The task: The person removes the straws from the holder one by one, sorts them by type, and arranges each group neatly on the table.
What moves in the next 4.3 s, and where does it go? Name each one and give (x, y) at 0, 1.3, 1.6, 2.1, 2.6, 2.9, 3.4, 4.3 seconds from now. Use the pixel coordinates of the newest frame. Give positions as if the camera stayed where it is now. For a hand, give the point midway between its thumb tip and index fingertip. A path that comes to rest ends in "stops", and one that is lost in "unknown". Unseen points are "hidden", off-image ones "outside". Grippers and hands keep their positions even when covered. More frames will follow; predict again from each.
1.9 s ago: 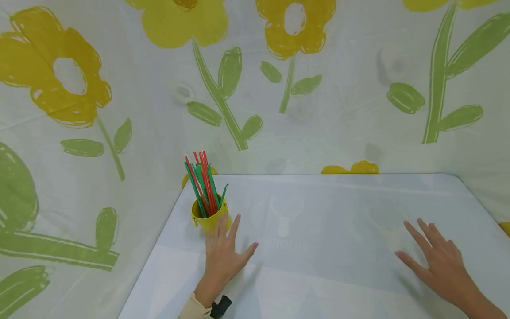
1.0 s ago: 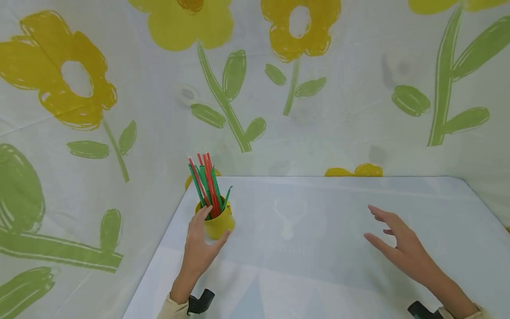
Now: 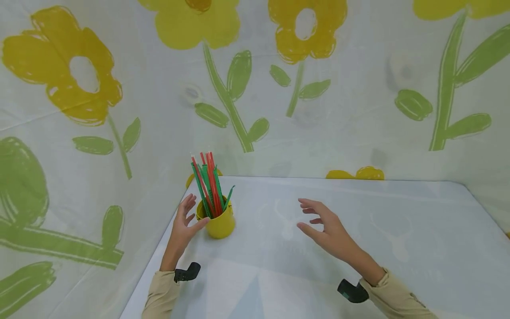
right hand: (296, 214) (240, 200) (232, 198) (226, 199) (228, 191) (225, 188) (226, 188) (223, 185)

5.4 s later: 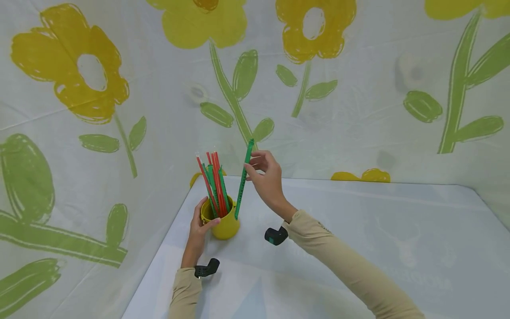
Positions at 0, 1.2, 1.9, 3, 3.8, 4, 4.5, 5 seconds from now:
green wrapped straw: (244, 179) (256, 198) (260, 205) (264, 220) (266, 226) stops
right hand: (246, 160) (256, 174) (262, 182) (265, 198) (268, 205) (268, 206) (269, 208) (269, 201)

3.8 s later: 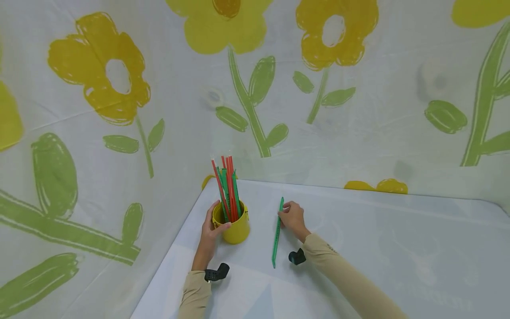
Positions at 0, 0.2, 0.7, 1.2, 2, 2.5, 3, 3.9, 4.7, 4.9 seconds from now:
right hand: (280, 211) (279, 212) (281, 213) (280, 207) (260, 199) (247, 194) (238, 188) (234, 189) (237, 182) (239, 179)

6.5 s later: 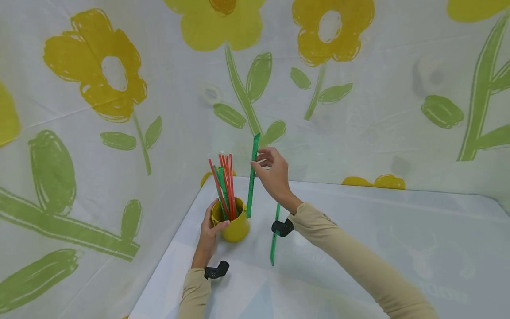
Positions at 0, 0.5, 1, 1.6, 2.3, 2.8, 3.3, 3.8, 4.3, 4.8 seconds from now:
wide green wrapped straw: (253, 175) (259, 183) (266, 188) (272, 195) (278, 205) (283, 213) (285, 219) (286, 223) (285, 229) (287, 231)
right hand: (252, 157) (257, 163) (264, 168) (271, 175) (277, 185) (283, 192) (286, 199) (287, 204) (286, 212) (287, 214)

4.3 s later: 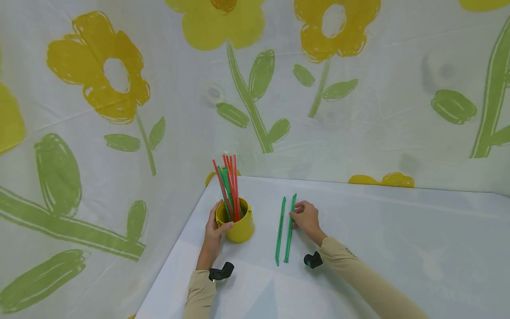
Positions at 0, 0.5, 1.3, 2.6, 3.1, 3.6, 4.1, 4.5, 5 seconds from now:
right hand: (291, 211) (292, 213) (288, 207) (267, 185) (255, 183) (242, 183) (229, 185) (225, 185) (221, 187)

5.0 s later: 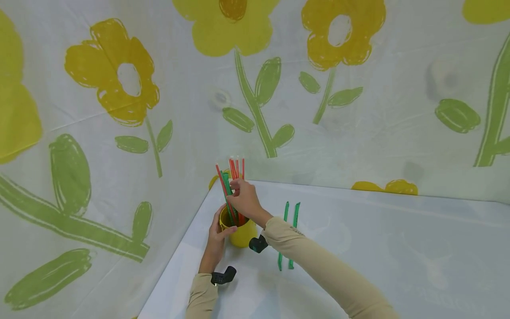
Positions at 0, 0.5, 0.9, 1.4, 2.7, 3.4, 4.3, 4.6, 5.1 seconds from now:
green wrapped straw with dark print: (230, 195) (227, 196) (234, 196) (238, 191) (258, 177) (271, 179) (278, 185) (282, 187) (287, 192)
right hand: (226, 190) (225, 195) (230, 190) (236, 179) (260, 159) (274, 161) (281, 166) (285, 168) (290, 172)

